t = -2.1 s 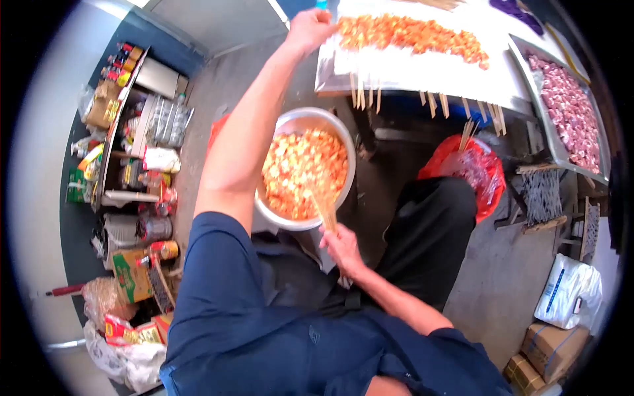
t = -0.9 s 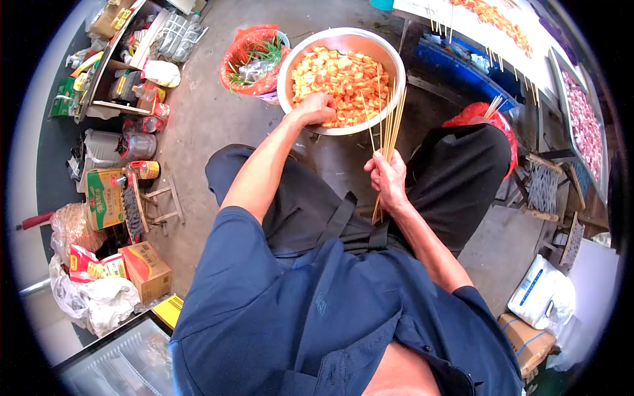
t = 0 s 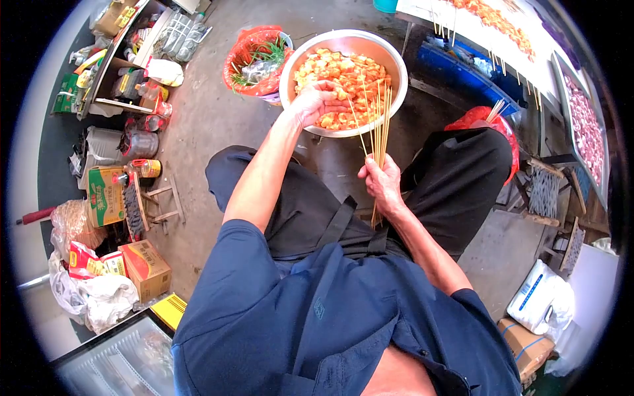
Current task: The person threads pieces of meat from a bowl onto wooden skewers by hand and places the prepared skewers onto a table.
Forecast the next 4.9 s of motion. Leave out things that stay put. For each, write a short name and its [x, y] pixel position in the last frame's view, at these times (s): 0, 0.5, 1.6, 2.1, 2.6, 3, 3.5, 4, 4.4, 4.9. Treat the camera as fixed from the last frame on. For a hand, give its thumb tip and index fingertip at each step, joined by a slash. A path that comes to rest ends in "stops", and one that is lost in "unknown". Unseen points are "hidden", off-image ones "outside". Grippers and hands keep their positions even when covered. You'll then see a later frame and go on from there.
wooden skewer with meat: [358, 127] [354, 126] [355, 125] [355, 126] [357, 127] [357, 133] [369, 116] [367, 111] [367, 113] [363, 115]
left hand: [337, 93]/[337, 88] [342, 97]/[356, 89] [338, 90]/[341, 85] [345, 92]/[343, 86] [346, 92]/[342, 89] [352, 101]/[353, 98] [373, 113]/[364, 111] [372, 110]/[361, 108] [337, 91]/[336, 87] [340, 89]/[339, 85]
right hand: [369, 158]/[366, 160] [366, 160]/[365, 162] [366, 159]/[365, 161] [367, 158]/[364, 161] [367, 159]/[365, 161] [366, 164]/[366, 165] [371, 141]/[371, 142] [370, 141]/[370, 144] [375, 145]/[373, 148] [373, 149]/[371, 152]

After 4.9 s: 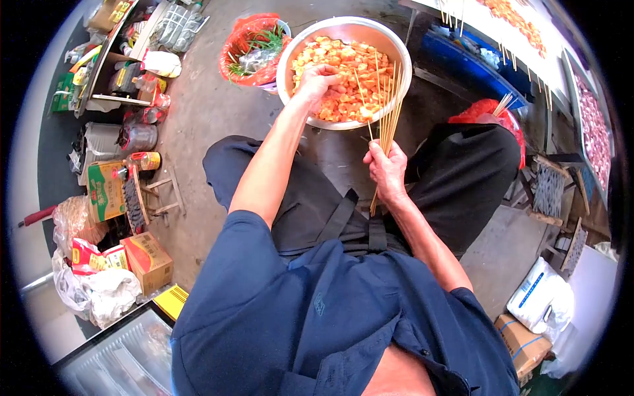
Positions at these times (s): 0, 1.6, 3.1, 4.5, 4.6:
bundle of wooden skewers: [386, 137] [374, 141] [377, 143] [384, 138] [384, 138]
wooden skewer with meat: [364, 107] [348, 118] [354, 120] [366, 112] [367, 112]
left hand: [340, 79]/[338, 74] [332, 73]/[342, 65] [340, 74]/[334, 70] [367, 98]/[358, 95] [368, 99]/[360, 95]
right hand: [374, 143]/[372, 146] [362, 152]/[360, 155] [364, 153]/[363, 156] [368, 140]/[368, 142] [369, 138]/[369, 141]

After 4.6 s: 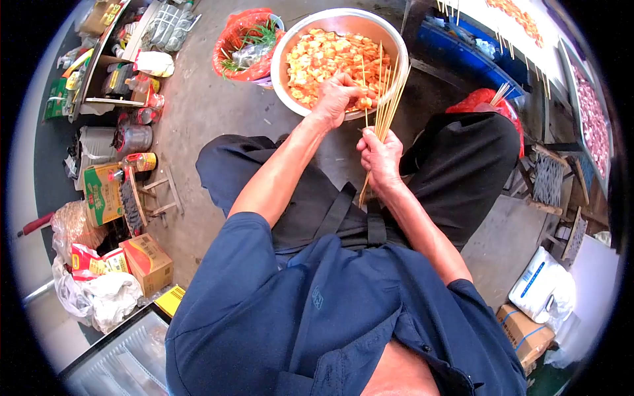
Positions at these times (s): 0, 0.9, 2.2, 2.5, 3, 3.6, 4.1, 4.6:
bundle of wooden skewers: [382, 129] hidden [370, 131] [369, 132] [371, 131] [371, 132] [372, 134] [374, 137]
wooden skewer with meat: [365, 102] hidden [345, 108] [344, 108] [345, 108] [345, 108] [348, 111] [349, 114]
left hand: [365, 89]/[356, 86] [318, 80]/[320, 72] [325, 58]/[327, 50] [325, 60]/[328, 54] [318, 58]/[324, 55] [326, 61]/[331, 54] [333, 65]/[330, 60] [344, 75]/[342, 71]

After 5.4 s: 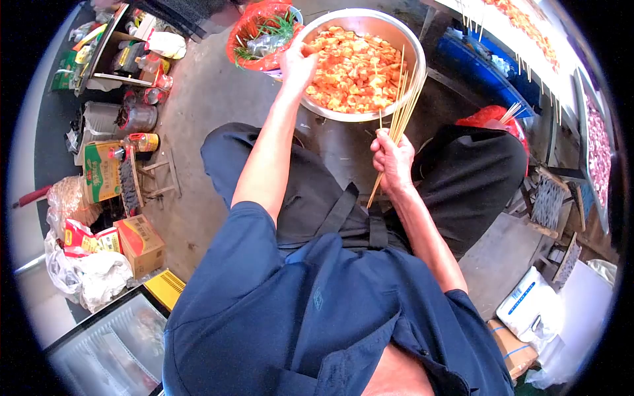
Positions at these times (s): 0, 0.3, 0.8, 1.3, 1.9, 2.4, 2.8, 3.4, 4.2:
bundle of wooden skewers: [397, 129] [395, 131] [391, 133] [383, 135] [382, 136] [381, 138] [382, 139] [389, 128] [365, 116]
wooden skewer with meat: [379, 101] [375, 102] [371, 105] [359, 108] [358, 108] [358, 110] [362, 114] [368, 96] outside
left hand: [319, 56]/[318, 54] [329, 83]/[329, 77] [336, 80]/[340, 73] [344, 65]/[343, 55] [342, 59]/[343, 50] [344, 62]/[348, 56] [357, 72]/[356, 68] [370, 79]/[365, 71] outside
right hand: [381, 131]/[380, 132] [379, 135]/[378, 137] [377, 138]/[376, 140] [369, 142]/[367, 143] [367, 143]/[366, 144] [367, 144]/[366, 146] [368, 146]/[367, 147] [375, 135]/[374, 138] [364, 139]/[355, 147]

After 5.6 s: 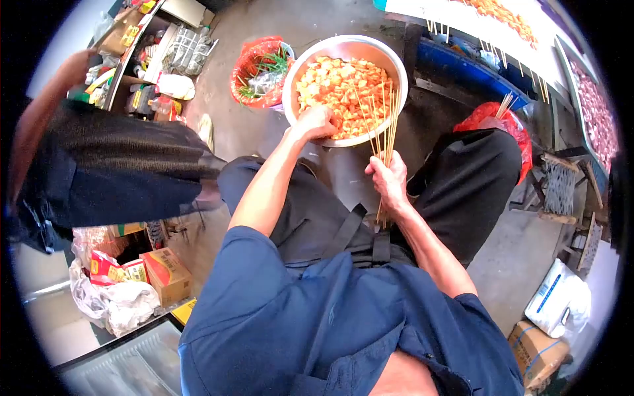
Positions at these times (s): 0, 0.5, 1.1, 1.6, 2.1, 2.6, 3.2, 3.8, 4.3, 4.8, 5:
bundle of wooden skewers: [387, 148] [385, 153] [382, 155] [383, 156] [385, 156] [381, 152] [378, 152] [376, 156] stops
wooden skewer with meat: [365, 124] [366, 130] [361, 131] [362, 131] [364, 129] [358, 124] [353, 128] [350, 133] [345, 130] stops
left hand: [332, 131]/[332, 128] [341, 118]/[342, 117] [337, 112]/[336, 107] [349, 133]/[349, 127] [361, 127]/[359, 124] [344, 108]/[345, 103] [338, 100]/[336, 92] [327, 93]/[331, 90] [316, 86]/[316, 82] stops
right hand: [374, 158]/[377, 160] [376, 157]/[376, 160] [373, 161]/[372, 164] [374, 161]/[373, 164] [375, 162]/[374, 165] [373, 161]/[373, 163] [369, 163]/[368, 166] [366, 165]/[366, 169] stops

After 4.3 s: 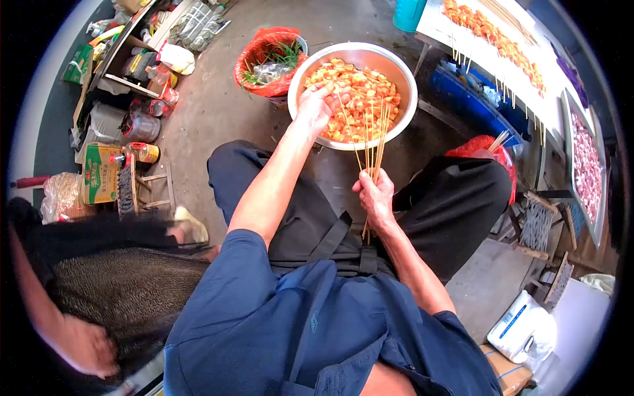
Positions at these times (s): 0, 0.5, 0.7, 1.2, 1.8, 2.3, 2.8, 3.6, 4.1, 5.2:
bundle of wooden skewers: [374, 164] [375, 167] [374, 167] [375, 168] [383, 167] [399, 157] [387, 163] [375, 166] [374, 165] [379, 169]
wooden skewer with meat: [351, 134] [349, 136] [350, 135] [352, 137] [362, 137] [381, 129] [367, 135] [350, 140] [349, 139] [356, 146]
left hand: [330, 85]/[330, 80] [336, 87]/[331, 86] [335, 85]/[329, 83] [339, 87]/[335, 74] [359, 113]/[363, 113] [376, 124]/[372, 121] [331, 108]/[330, 106] [331, 89]/[335, 83] [331, 84]/[329, 72] [354, 112]/[352, 105]
right hand: [364, 173]/[362, 177] [363, 174]/[362, 178] [363, 174]/[362, 178] [364, 176]/[363, 179] [366, 174]/[365, 177] [381, 159]/[380, 162] [370, 168]/[369, 172] [360, 173]/[359, 177] stops

